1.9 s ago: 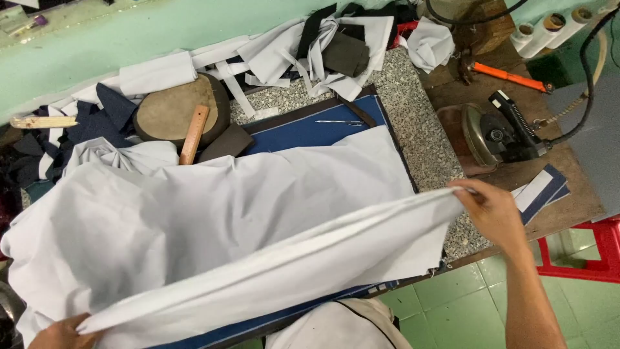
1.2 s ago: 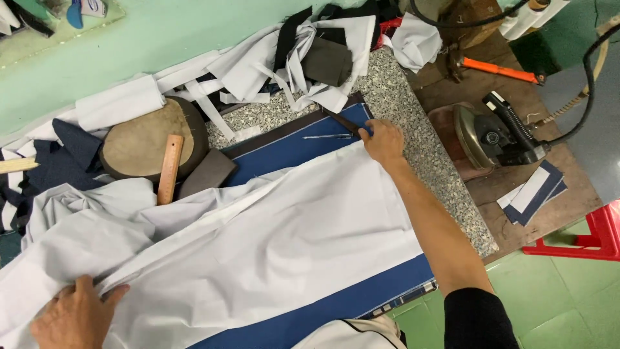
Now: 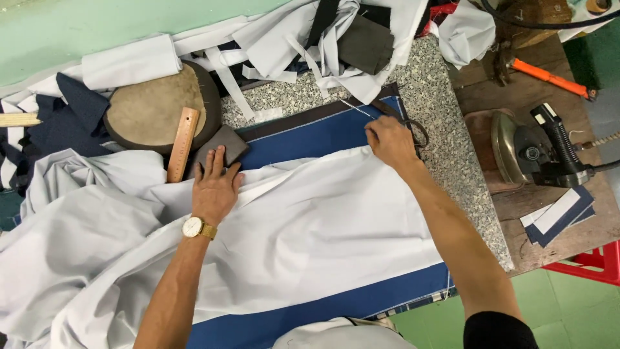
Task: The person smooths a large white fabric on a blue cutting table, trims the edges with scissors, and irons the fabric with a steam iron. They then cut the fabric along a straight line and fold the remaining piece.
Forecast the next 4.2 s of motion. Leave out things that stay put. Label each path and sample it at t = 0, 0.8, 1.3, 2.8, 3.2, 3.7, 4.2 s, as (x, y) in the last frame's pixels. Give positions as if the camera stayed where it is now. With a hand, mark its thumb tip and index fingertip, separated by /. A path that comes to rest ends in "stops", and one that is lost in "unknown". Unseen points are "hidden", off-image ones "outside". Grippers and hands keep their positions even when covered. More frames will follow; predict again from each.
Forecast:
large white fabric: (252, 238) (246, 246) (251, 242) (243, 250) (245, 261) (265, 280) (274, 281)
left hand: (243, 173)/(238, 166) (212, 196)/(205, 193) (243, 206)/(231, 194) (232, 314)/(228, 318) outside outside outside
right hand: (368, 132)/(368, 128) (391, 137)/(392, 135) (400, 149)/(403, 143) (459, 276)/(453, 279) (475, 314)/(463, 315) outside outside

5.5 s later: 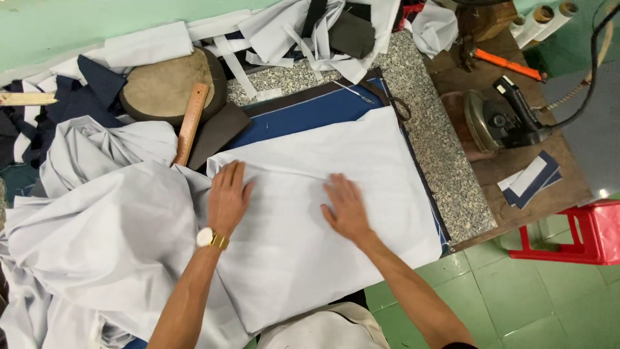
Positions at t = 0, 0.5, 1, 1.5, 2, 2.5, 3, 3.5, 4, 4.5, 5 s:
large white fabric: (257, 228) (257, 212) (258, 214) (268, 211) (253, 219) (253, 218) (266, 218) (266, 214) (274, 222) (275, 224) (287, 221)
left hand: (252, 182)/(243, 164) (279, 143)/(262, 141) (265, 140)/(262, 137) (261, 170)/(259, 158) (226, 172)/(212, 156) (188, 171)/(188, 168) (257, 179)/(250, 160) (255, 183)/(241, 165) (293, 184)/(285, 162) (294, 184)/(286, 162) (308, 184)/(302, 162)
right hand: (323, 207)/(325, 186) (290, 200)/(290, 174) (285, 207)/(285, 182) (351, 142)/(346, 123) (367, 121)/(371, 119) (368, 114)/(374, 114) (352, 129)/(356, 117) (348, 147)/(355, 127) (321, 176)/(324, 150) (404, 205)/(414, 193) (424, 227)/(426, 226)

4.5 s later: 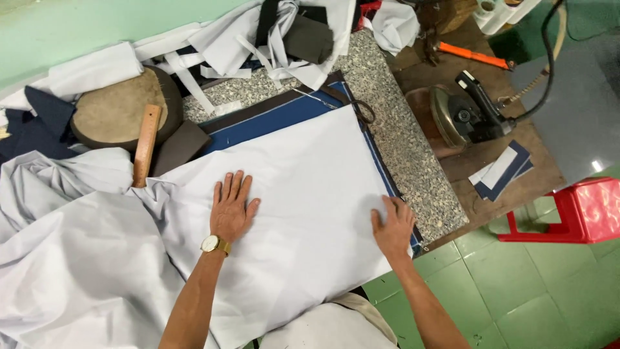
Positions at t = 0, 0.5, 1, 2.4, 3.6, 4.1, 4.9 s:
large white fabric: (242, 242) (257, 238) (257, 238) (243, 229) (234, 233) (235, 227) (227, 224)
left hand: (259, 200)/(250, 177) (273, 198)/(267, 175) (273, 198)/(267, 175) (247, 201)/(238, 183) (247, 203)/(237, 183) (243, 192)/(233, 172) (238, 181)/(223, 159)
right hand: (373, 210)/(382, 197) (397, 230)/(400, 228) (392, 231)/(393, 225) (368, 150)/(370, 140) (342, 111)/(343, 110) (315, 139)/(318, 119) (293, 180)/(300, 155)

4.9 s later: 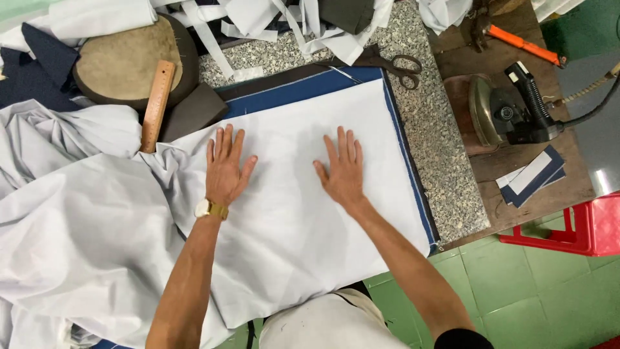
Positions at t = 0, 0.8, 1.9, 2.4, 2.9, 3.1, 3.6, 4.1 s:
large white fabric: (242, 204) (220, 202) (233, 237) (235, 239) (233, 219) (225, 225) (233, 236) (247, 253)
left hand: (256, 158)/(242, 132) (268, 224)/(258, 198) (286, 272)/(273, 244) (254, 308)/(246, 297) (228, 339)/(229, 321) (232, 328)/(220, 325) outside/(228, 335) outside
right hand: (315, 163)/(326, 137) (296, 201)/(311, 169) (342, 257)/(352, 229) (440, 263)/(456, 253) (398, 265)/(412, 244) (384, 266)/(392, 257) (390, 307)/(392, 295) (412, 331)/(407, 323)

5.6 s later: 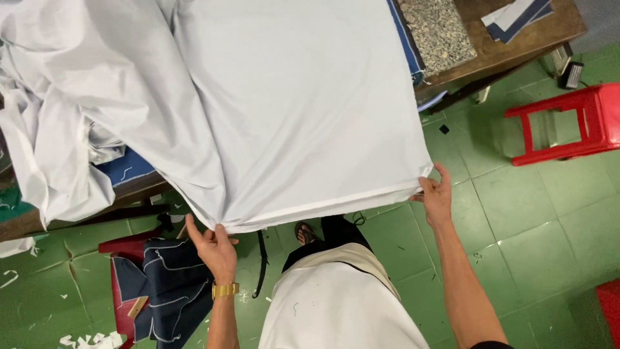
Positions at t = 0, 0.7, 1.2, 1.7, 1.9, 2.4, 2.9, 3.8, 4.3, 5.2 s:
large white fabric: (232, 111) (235, 92) (231, 32) (224, 42) (225, 40) (229, 25) (231, 39) (245, 39) stops
left hand: (217, 228)/(188, 217) (215, 226)/(219, 217) (182, 122)/(186, 122) outside/(157, 10) outside/(153, 2) outside (255, 1)/outside (276, 9)/outside (295, 18)/outside (296, 22)/(281, 9)
right hand: (423, 178)/(434, 166) (447, 173)/(437, 163) (450, 24)/(446, 21) outside outside outside outside outside outside outside

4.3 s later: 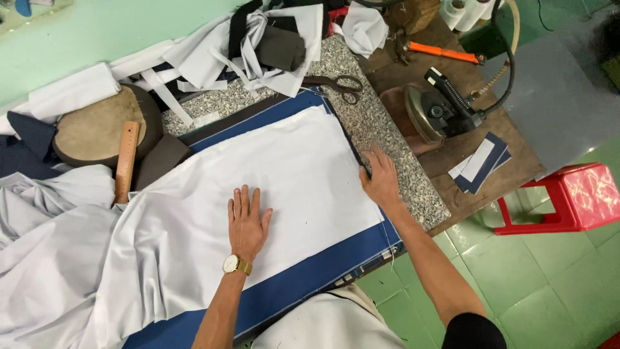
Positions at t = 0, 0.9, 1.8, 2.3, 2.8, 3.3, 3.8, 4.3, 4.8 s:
large white fabric: (218, 223) (218, 223) (234, 211) (232, 213) stops
black tailor's scissors: (332, 83) (333, 84) (395, 275) (393, 268) (395, 253) (399, 253) (394, 242) (390, 232) (381, 217)
left hand: (272, 210)/(258, 190) (273, 208)/(257, 191) (270, 210)/(256, 190) (296, 244)/(287, 226) stops
right hand: (361, 165)/(363, 151) (347, 97)/(341, 88) (415, 315)/(397, 295) (398, 298)/(399, 288) (400, 278)/(401, 273) (401, 281)/(404, 273) (397, 266)/(395, 263) (392, 259)/(392, 258) (379, 237)/(380, 245)

